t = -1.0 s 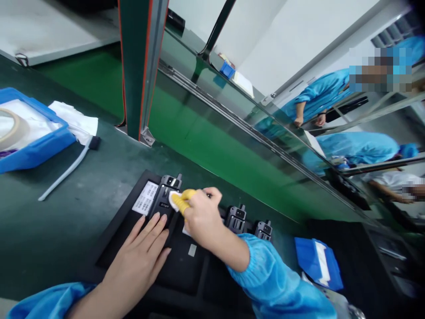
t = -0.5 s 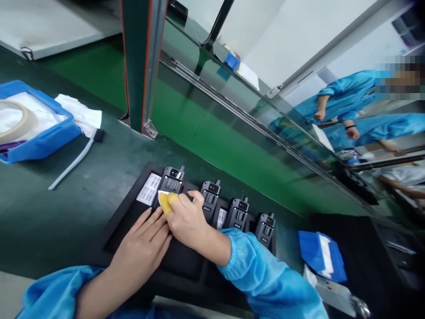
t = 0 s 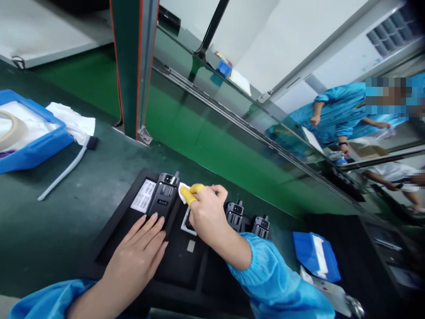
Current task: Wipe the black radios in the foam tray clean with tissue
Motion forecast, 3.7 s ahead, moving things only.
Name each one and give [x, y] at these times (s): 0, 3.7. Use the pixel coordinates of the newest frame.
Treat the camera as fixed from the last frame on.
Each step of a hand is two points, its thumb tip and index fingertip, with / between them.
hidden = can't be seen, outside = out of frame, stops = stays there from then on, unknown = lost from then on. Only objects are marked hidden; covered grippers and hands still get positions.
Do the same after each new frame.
small crumpled white tissue: [183, 191] [289, 265]
right hand: [189, 197]/[189, 203] [308, 236]/[305, 234]

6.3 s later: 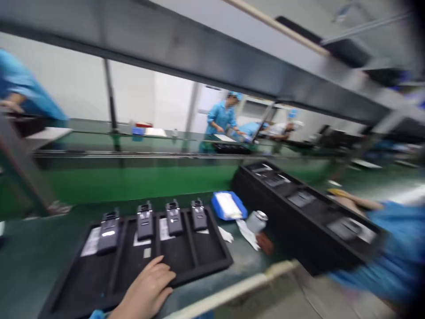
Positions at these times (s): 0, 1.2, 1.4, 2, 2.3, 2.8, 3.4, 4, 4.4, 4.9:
folded white tissue: hidden hidden hidden hidden [228, 202] [201, 234] [190, 241] [192, 235] [199, 242] [203, 241]
left hand: [168, 284]/[177, 280] [172, 298]/[178, 284] [173, 286]/[180, 274] [174, 278]/[176, 268] [176, 278]/[179, 264] [202, 229]/[199, 229] [186, 238]/[174, 218] [190, 237]/[188, 240] [197, 230]/[198, 240] [205, 238]/[202, 245]

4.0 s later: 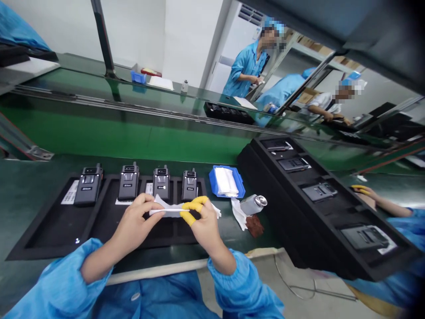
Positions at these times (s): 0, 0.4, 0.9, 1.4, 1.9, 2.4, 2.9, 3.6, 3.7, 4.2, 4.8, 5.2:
folded white tissue: [167, 208] [173, 217] [179, 216] [178, 214] [181, 216] [262, 195] [229, 184] [193, 174] [189, 172] [204, 181] [201, 188] [173, 176]
left hand: [163, 211]/[163, 212] [171, 206]/[174, 214] [180, 215]/[178, 219] [179, 208]/[182, 212] [181, 207]/[187, 209] unknown
right hand: [183, 212]/[182, 207] [184, 203]/[182, 199] [189, 200]/[182, 198] [183, 216]/[176, 212] [191, 219]/[182, 215] [271, 203]/[263, 197] [238, 189]/[231, 188] [197, 177]/[195, 180] [193, 176]/[192, 177] [209, 185]/[206, 190] [210, 192]/[206, 196] [179, 178]/[177, 180]

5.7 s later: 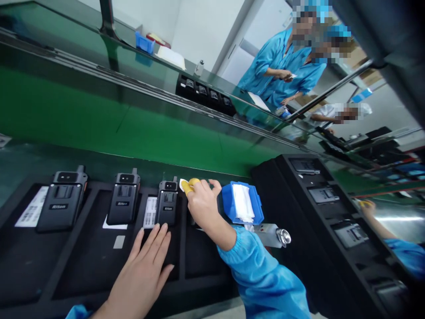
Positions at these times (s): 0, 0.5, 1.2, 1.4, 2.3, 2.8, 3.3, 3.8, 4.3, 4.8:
folded white tissue: [183, 185] [186, 185] [243, 196] [299, 215] [196, 190] [175, 187] [170, 185] [186, 195] [183, 206] [127, 182]
right hand: [187, 188]/[186, 194] [189, 189]/[189, 195] [256, 208]/[246, 211] [313, 237]/[300, 235] [207, 198]/[199, 197] [181, 193]/[176, 191] [176, 191]/[173, 188] [191, 201]/[189, 206] [190, 212]/[187, 215] [133, 187]/[133, 186]

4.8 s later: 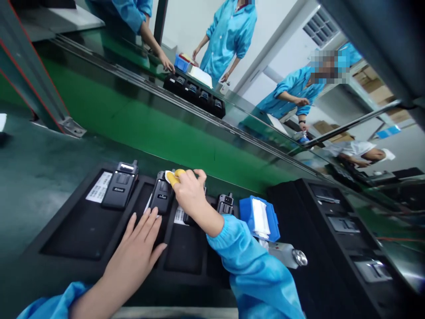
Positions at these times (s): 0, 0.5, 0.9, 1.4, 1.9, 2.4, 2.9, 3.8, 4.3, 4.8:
folded white tissue: [169, 176] [173, 180] [173, 177] [160, 200] [165, 188] [127, 170] [127, 170] [160, 193] [269, 250] [273, 269]
left hand: [161, 240]/[162, 218] [163, 240]/[162, 219] [164, 240]/[163, 220] [163, 241]/[163, 220] [153, 240]/[154, 219] [121, 230]/[121, 211] stops
right hand: [173, 181]/[172, 181] [176, 186]/[176, 188] [176, 184]/[176, 185] [168, 207]/[166, 207] [172, 194]/[170, 196] [134, 178]/[135, 179] [132, 176]/[135, 179] [168, 197]/[165, 199] [278, 264]/[270, 257] [243, 238]/[248, 221]

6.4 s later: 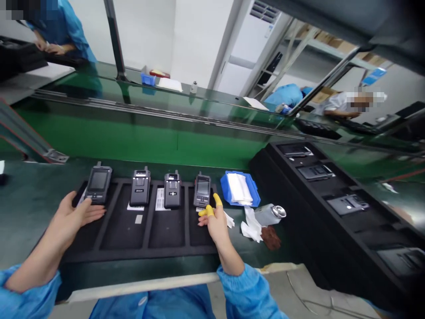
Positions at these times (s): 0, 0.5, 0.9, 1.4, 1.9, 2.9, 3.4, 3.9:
folded white tissue: [250, 231] [250, 231] [250, 231] [250, 231] [250, 231] [250, 231] [250, 231] [247, 207]
left hand: [93, 200]/[76, 190] [152, 200]/[136, 178] [143, 190]/[127, 179] [126, 189]/[140, 188] [131, 203]/[124, 193] [155, 203]/[162, 184] [181, 218]/[181, 205] unknown
right hand: [206, 207]/[215, 196] [168, 208]/[179, 191] [166, 199]/[183, 182] [176, 197]/[166, 196] [170, 204]/[179, 194] [199, 205]/[213, 187] [253, 207]/[252, 197] [257, 217]/[251, 211]

